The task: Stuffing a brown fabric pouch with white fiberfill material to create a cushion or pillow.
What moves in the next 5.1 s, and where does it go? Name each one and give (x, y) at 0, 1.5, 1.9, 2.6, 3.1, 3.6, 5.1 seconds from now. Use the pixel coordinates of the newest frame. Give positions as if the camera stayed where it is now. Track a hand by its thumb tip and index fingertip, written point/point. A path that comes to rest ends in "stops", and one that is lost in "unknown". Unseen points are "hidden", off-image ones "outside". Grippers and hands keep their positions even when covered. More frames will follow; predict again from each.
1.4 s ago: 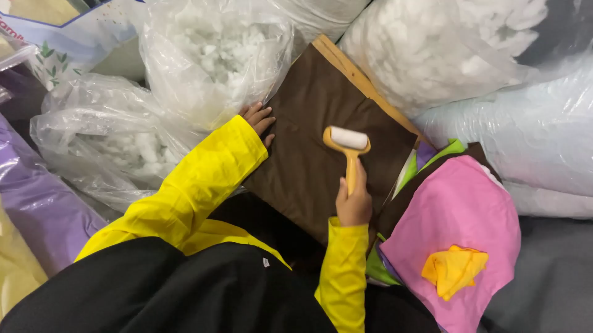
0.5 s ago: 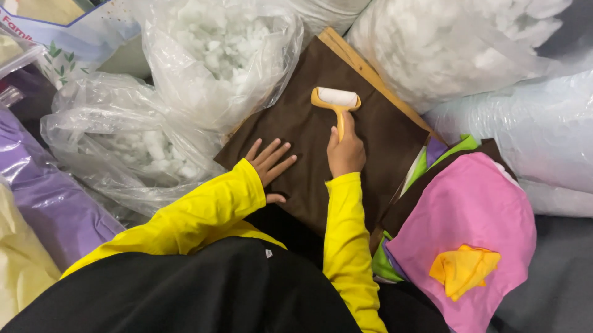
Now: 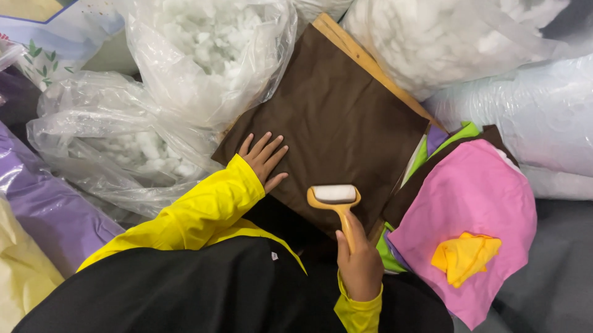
lint roller with yellow handle: (338, 205) (395, 125) (378, 180) (462, 222) stops
brown fabric pouch: (322, 134) (322, 134) (322, 134) (340, 139) (341, 128) (338, 129) (336, 156)
left hand: (285, 178)/(286, 149) (307, 186)/(314, 150) (306, 188)/(312, 149) (323, 180)/(325, 176) (345, 241)/(364, 214) (326, 215)/(335, 196) (254, 145)/(257, 137)
right hand: (337, 233)/(346, 211) (388, 140)/(401, 126) (368, 201)/(383, 184) (398, 217)/(402, 209) (356, 229)/(360, 210) (339, 221)/(349, 216) (446, 213)/(447, 230)

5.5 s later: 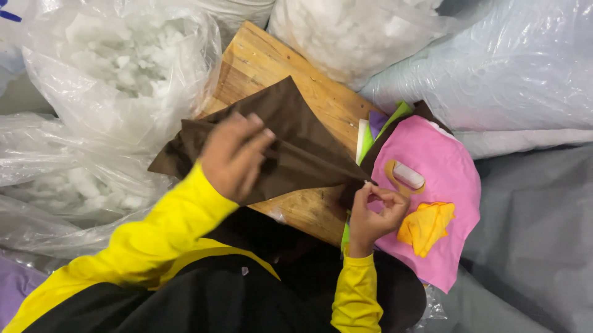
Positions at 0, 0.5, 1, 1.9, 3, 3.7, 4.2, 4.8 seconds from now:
brown fabric pouch: (283, 148) (254, 147) (247, 143) (279, 161) (278, 159) (275, 157) (276, 158) (294, 164)
left hand: (259, 153)/(273, 131) (319, 192)/(324, 191) (301, 158)/(306, 154) (247, 159)/(239, 148) (259, 222)/(249, 203) (275, 203)/(259, 203) (260, 172)/(258, 174) (232, 173)/(238, 174)
right hand: (372, 181)/(384, 197) (330, 200)/(337, 208) (353, 195)/(356, 191) (376, 190)/(374, 183) (297, 212)/(300, 206) (288, 203)/(291, 221) (310, 203)/(308, 192) (380, 172)/(365, 169)

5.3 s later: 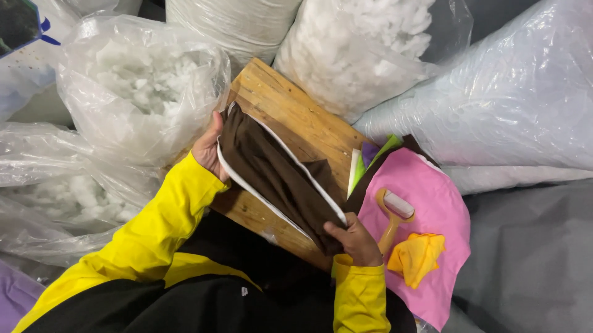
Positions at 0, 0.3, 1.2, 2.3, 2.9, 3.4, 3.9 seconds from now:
brown fabric pouch: (281, 180) (301, 184) (297, 190) (297, 191) (301, 187) (281, 175) (298, 191)
left hand: (213, 118)/(245, 116) (226, 143)/(247, 130) (240, 156)/(240, 145) (244, 159)/(243, 146) (221, 130)/(228, 104) (199, 123)/(235, 106) (248, 161)/(243, 167)
right hand: (329, 229)/(333, 228) (385, 205)/(371, 196) (377, 206)/(374, 202) (371, 200)/(372, 188) (384, 204)/(371, 194) (337, 207)/(336, 204) (374, 192)/(368, 192)

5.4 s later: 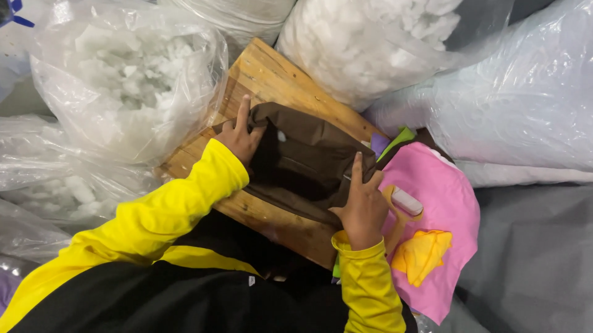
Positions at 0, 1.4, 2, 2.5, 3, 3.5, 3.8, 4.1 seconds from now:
handful of white fiberfill: hidden outside (485, 52) (300, 152) (294, 151) (305, 152) (305, 148) (313, 149)
left hand: (247, 151)/(263, 125) outside (440, 75)/(494, 41) (296, 164)/(297, 143) (270, 128)/(266, 123) (291, 135)/(281, 120) (274, 154)/(283, 134) (279, 171)/(315, 103)
right hand: (334, 212)/(361, 155) (393, 7)/outside (448, 103)/(476, 61) (302, 168)/(303, 149) (324, 176)/(328, 169) (275, 196)/(286, 168) (312, 174)/(309, 158) (308, 180)/(314, 153)

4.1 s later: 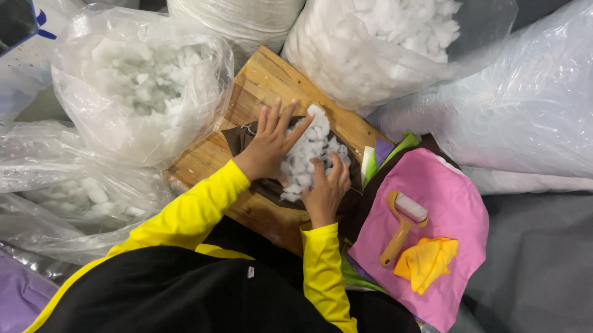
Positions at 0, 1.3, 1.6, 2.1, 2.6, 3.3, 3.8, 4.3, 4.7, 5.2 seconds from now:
brown fabric pouch: (295, 166) (295, 166) (300, 169) (303, 166) (308, 172) (296, 171) (293, 155) stops
handful of white fiberfill: (310, 157) (301, 166) (309, 169) (307, 168) (310, 174) (307, 168) stops
handful of white fiberfill: hidden hidden hidden hidden hidden hidden hidden (403, 18) outside (376, 137)
left hand: (278, 179)/(311, 113) (306, 168)/(308, 149) (268, 152)/(279, 119) (258, 129)/(258, 113) (273, 136)/(261, 110) (247, 155)/(268, 123) (400, 4)/outside (389, 13)/(394, 12) outside (347, 163)/(389, 117)
right hand: (307, 188)/(312, 161) (307, 169)/(311, 155) (371, 187)/(377, 184) (378, 195)/(381, 192) (393, 202)/(394, 200) (338, 182)/(341, 166) (418, 41)/outside (393, 40)/(399, 12) outside (374, 152)/(383, 139)

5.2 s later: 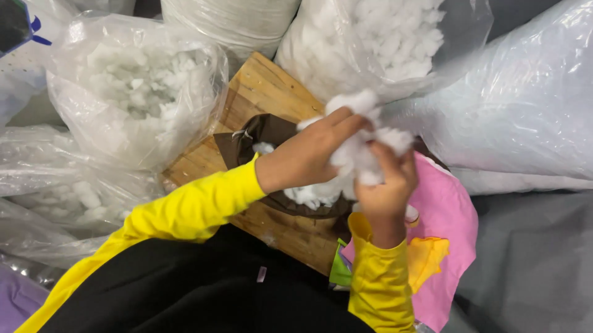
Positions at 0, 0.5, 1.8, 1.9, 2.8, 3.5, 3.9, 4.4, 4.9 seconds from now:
brown fabric pouch: (283, 166) (283, 166) (283, 166) (283, 166) (283, 166) (283, 166) (283, 166) (293, 169) (304, 159)
handful of white fiberfill: (359, 143) (285, 169) (291, 154) (292, 157) (294, 162) (295, 169) (295, 169) (297, 171) (316, 162)
left hand: (333, 168)/(371, 124) (264, 152)/(269, 145) (285, 155)/(286, 156) (271, 144)/(273, 144) (283, 188)/(293, 175) (287, 168)/(286, 155) (282, 164)/(288, 153) (264, 139)/(254, 134) (248, 113)/(240, 85)
right hand: (359, 158)/(367, 145) (300, 179)/(295, 160) (295, 171)/(296, 163) (316, 169)/(314, 160) (320, 185)/(322, 182) (306, 177)/(310, 163) (320, 173)/(319, 160) (348, 187)/(349, 184) (384, 198)/(384, 197)

